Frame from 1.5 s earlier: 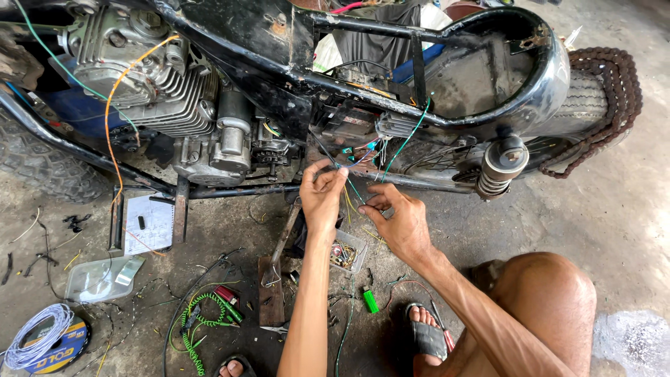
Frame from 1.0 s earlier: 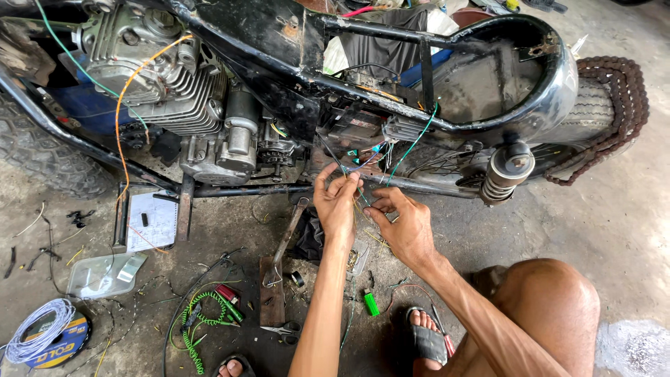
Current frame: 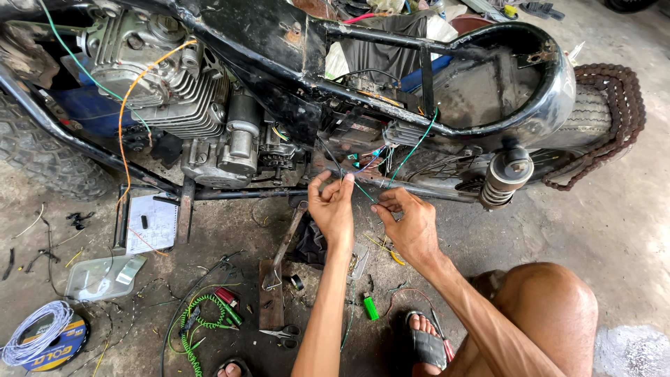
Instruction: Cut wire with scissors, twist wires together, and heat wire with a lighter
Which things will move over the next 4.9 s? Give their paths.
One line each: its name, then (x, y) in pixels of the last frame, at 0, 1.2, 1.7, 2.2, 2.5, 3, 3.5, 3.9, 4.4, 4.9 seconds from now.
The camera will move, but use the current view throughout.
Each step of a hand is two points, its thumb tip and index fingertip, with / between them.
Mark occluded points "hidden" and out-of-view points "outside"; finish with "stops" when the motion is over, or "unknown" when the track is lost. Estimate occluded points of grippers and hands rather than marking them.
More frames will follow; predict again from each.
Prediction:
green and yellow wires in black sleeve: (350, 181) (355, 185) (351, 185) (350, 191) (357, 189) (355, 178) (356, 176) (354, 180) (369, 173) (371, 167)
long green wire: (415, 149) (415, 149) (415, 149) (427, 146) (492, 120) stops
left hand: (351, 176)/(332, 175) (351, 177)/(354, 172) (364, 190)/(362, 181) (367, 201)/(366, 196) (351, 200)/(343, 189) (342, 162)/(341, 159) (363, 203)/(365, 192) (361, 188)/(357, 180) (372, 179)/(370, 174) (372, 172)/(375, 163)
right hand: (374, 208)/(380, 201) (372, 213)/(377, 204) (393, 224)/(393, 210) (389, 213)/(391, 211) (391, 198)/(396, 184) (388, 192)/(385, 193) (389, 170)/(392, 174) (387, 169)/(382, 162) (382, 166)/(378, 159) (380, 160)/(373, 155)

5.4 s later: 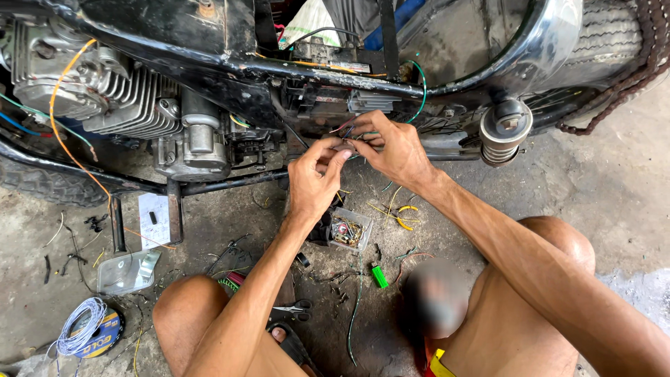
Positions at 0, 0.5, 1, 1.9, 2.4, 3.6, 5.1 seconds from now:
teal plug with coloured wires: hidden hidden hidden (368, 134) (366, 135) (360, 123) hidden
right hand: (351, 143)/(350, 123) (355, 145)/(351, 125) (354, 143)/(351, 127) (360, 142)/(354, 131) (355, 136)/(353, 136) (368, 134)/(364, 126) (365, 113)/(362, 114)

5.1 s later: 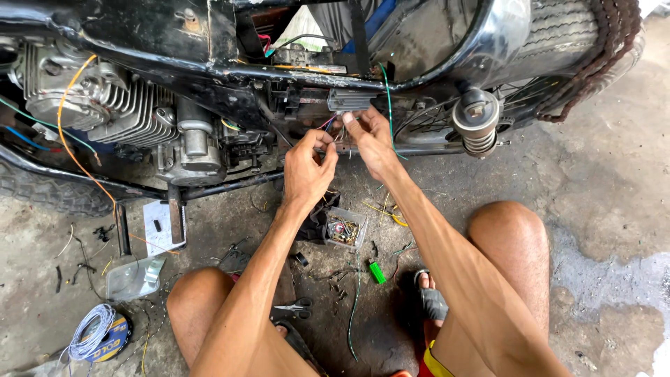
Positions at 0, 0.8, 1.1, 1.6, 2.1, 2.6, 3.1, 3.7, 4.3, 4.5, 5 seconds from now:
green and yellow wires in black sleeve: (327, 152) (325, 173) (325, 173) (325, 173) (325, 173) (325, 173) (325, 173) (303, 161) (288, 174) (284, 174) (276, 177)
white plug with short wires: (347, 117) (341, 122) (343, 122) (344, 123) (343, 122) (345, 126) (359, 143) (355, 161) (335, 191) stops
left hand: (333, 149)/(333, 145) (331, 118)/(327, 106) (336, 117)/(334, 108) (336, 116)/(337, 115) (335, 117)/(336, 119) (324, 121)/(334, 122) (299, 166)/(299, 156) (327, 171)/(327, 173) (291, 189)/(297, 180) (295, 186)/(297, 176) (298, 188)/(299, 184)
right hand: (345, 114)/(343, 115) (350, 119)/(346, 110) (347, 122)/(344, 111) (347, 116)/(342, 109) (344, 118)/(339, 116) (345, 127)/(348, 124) (360, 143)/(367, 135) (353, 167)/(355, 159) (323, 197)/(322, 183) (318, 200)/(310, 191) (316, 202)/(314, 194)

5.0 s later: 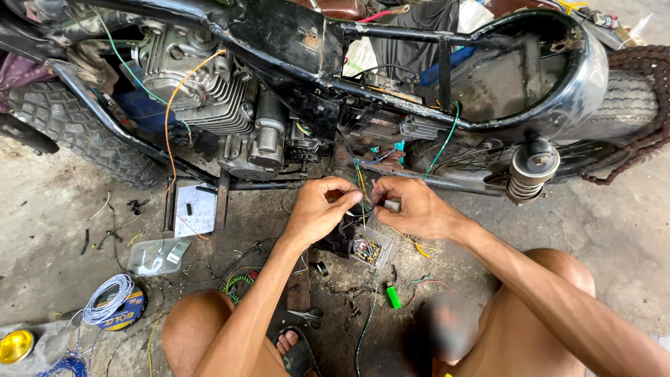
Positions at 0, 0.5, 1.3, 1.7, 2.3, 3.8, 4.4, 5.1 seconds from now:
white plug with short wires: (392, 205) (387, 214) (359, 229) (372, 210) hidden hidden hidden hidden
left hand: (360, 196)/(361, 193) (356, 189)/(357, 189) (348, 186)/(350, 180) (347, 202)/(353, 170) (346, 193)/(349, 169) (359, 193)/(361, 188) (361, 192)/(363, 189) (349, 191)/(352, 188)
right hand: (375, 213)/(374, 205) (396, 163)/(404, 201) (349, 202)/(343, 208) (370, 189)/(367, 189) (362, 194)/(357, 188) (373, 187)/(376, 164) (372, 183)/(369, 170) (361, 190)/(353, 184)

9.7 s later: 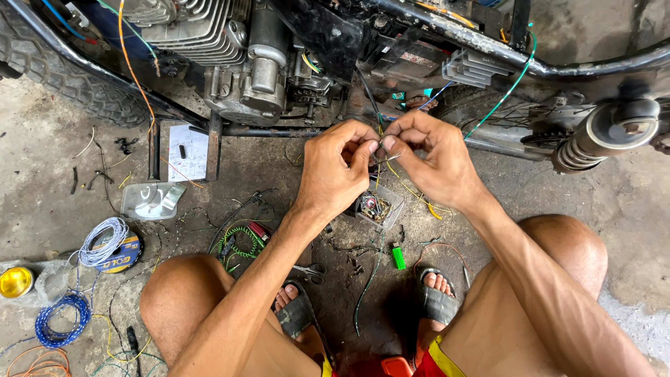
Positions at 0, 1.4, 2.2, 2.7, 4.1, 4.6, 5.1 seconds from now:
right hand: (387, 141)/(386, 137) (386, 144)/(384, 144) (381, 148)/(380, 141) (381, 160)/(377, 150) (378, 168)/(377, 163) (384, 154)/(383, 148) (387, 144)/(397, 133)

